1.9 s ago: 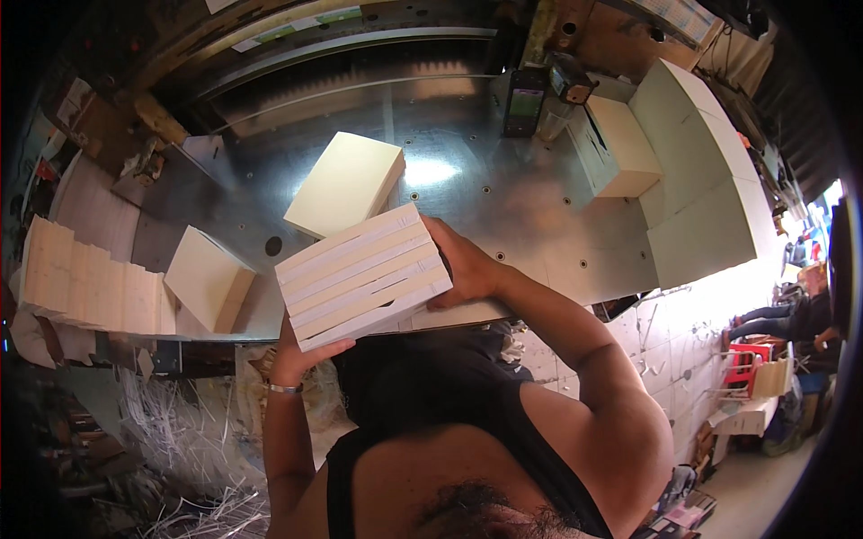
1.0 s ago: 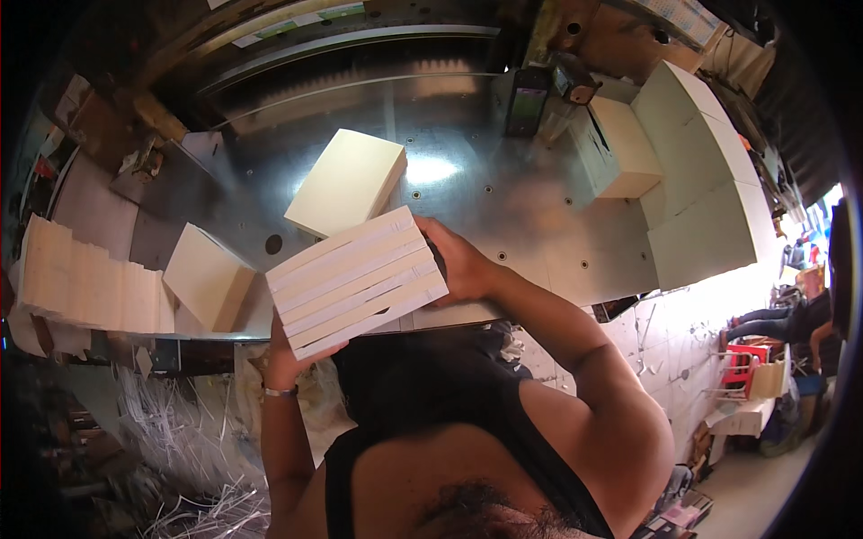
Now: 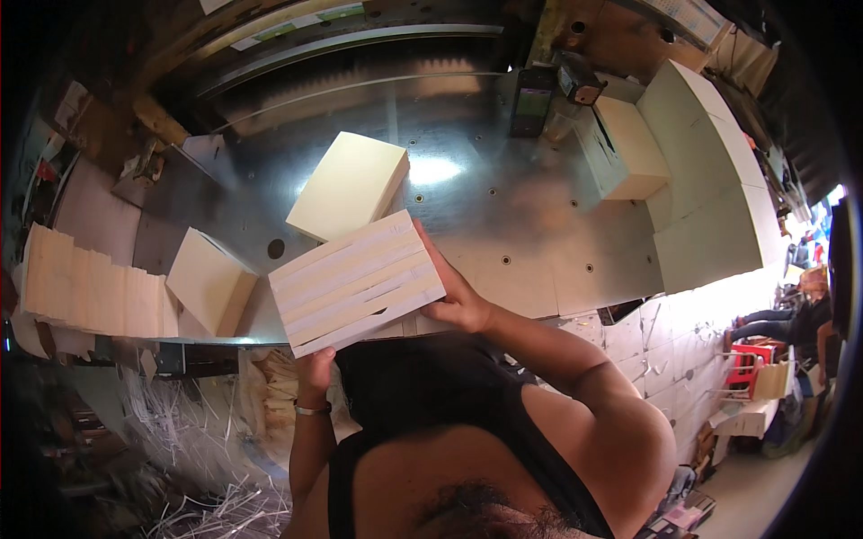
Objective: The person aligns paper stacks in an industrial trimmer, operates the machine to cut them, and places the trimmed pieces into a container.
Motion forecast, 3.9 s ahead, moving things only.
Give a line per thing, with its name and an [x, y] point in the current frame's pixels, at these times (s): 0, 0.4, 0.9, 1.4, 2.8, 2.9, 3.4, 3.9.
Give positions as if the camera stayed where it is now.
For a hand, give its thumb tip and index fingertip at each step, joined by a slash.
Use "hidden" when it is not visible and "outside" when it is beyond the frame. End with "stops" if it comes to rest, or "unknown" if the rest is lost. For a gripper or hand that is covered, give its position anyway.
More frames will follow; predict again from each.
thick stack of cream book blocks: [357, 284] [353, 283] [373, 291] [372, 296] [455, 302] [488, 298] [536, 300] [536, 302]
left hand: [326, 351]/[310, 317] [326, 351]/[290, 299] [305, 335]/[300, 310] [290, 338]/[303, 324] [381, 301]/[365, 274] [426, 283]/[405, 252] [508, 251]/[484, 222] [508, 251]/[483, 223]
right hand: [427, 306]/[423, 220] [431, 305]/[408, 214] [424, 246]/[410, 224] [424, 255]/[412, 229] [521, 286]/[512, 242] [558, 309]/[557, 263] [593, 339]/[586, 320] [606, 346]/[566, 326]

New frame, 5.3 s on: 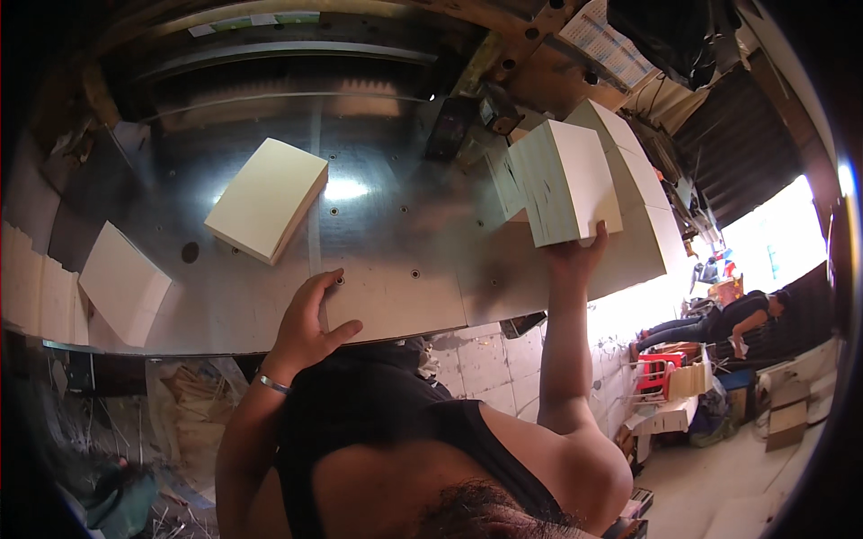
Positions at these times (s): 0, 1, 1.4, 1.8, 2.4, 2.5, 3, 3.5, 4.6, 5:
thick stack of cream book blocks: [564, 183] [555, 151] [555, 145] [566, 151] [572, 157] stops
thinner stack of cream book blocks: [267, 201] [267, 201] [267, 201] [267, 201] [267, 201] [267, 201] [267, 201] [267, 201] [398, 300] [426, 333]
left hand: [359, 324]/[338, 273] [355, 321]/[336, 279] [353, 321]/[335, 282] [349, 317]/[334, 280] [347, 323]/[332, 288] [348, 322]/[336, 286] [277, 303]/[258, 273] [225, 177]/[210, 166] [370, 267]/[380, 247] [386, 294]/[390, 233]
right hand: [603, 223]/[571, 204] [596, 178]/[578, 167] [593, 173]/[578, 165] [589, 168]/[567, 183] [568, 191]/[558, 210] [568, 192]/[561, 213] [488, 203]/[519, 207] [489, 213]/[527, 209] [458, 343]/[454, 325] [451, 345]/[439, 332]

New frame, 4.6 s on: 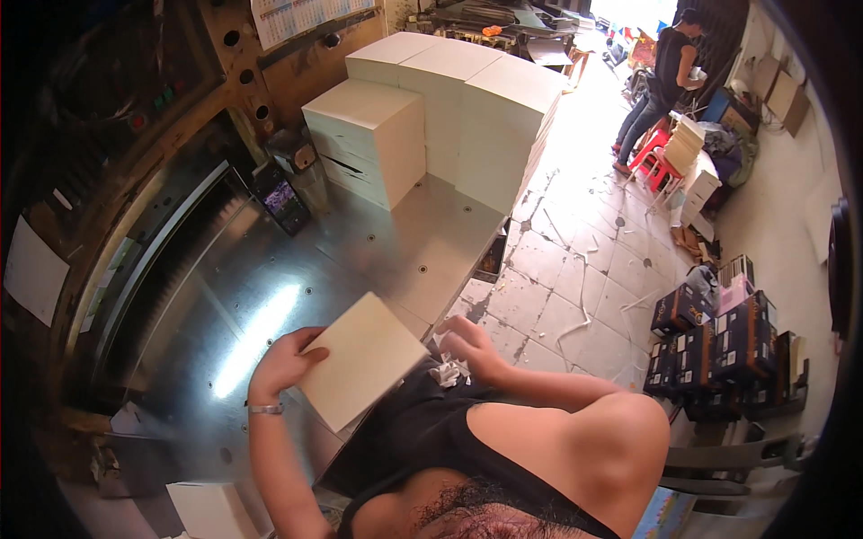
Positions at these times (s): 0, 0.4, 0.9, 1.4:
thinner stack of cream book blocks: [361, 361] [396, 370] [338, 364] [322, 371]
left hand: [327, 355]/[324, 331] [354, 363]/[315, 319] [305, 425]/[288, 392] [313, 420]/[292, 401]
right hand: [442, 342]/[433, 327] [433, 352]/[424, 345] [383, 356]/[357, 324] [374, 363]/[353, 307]

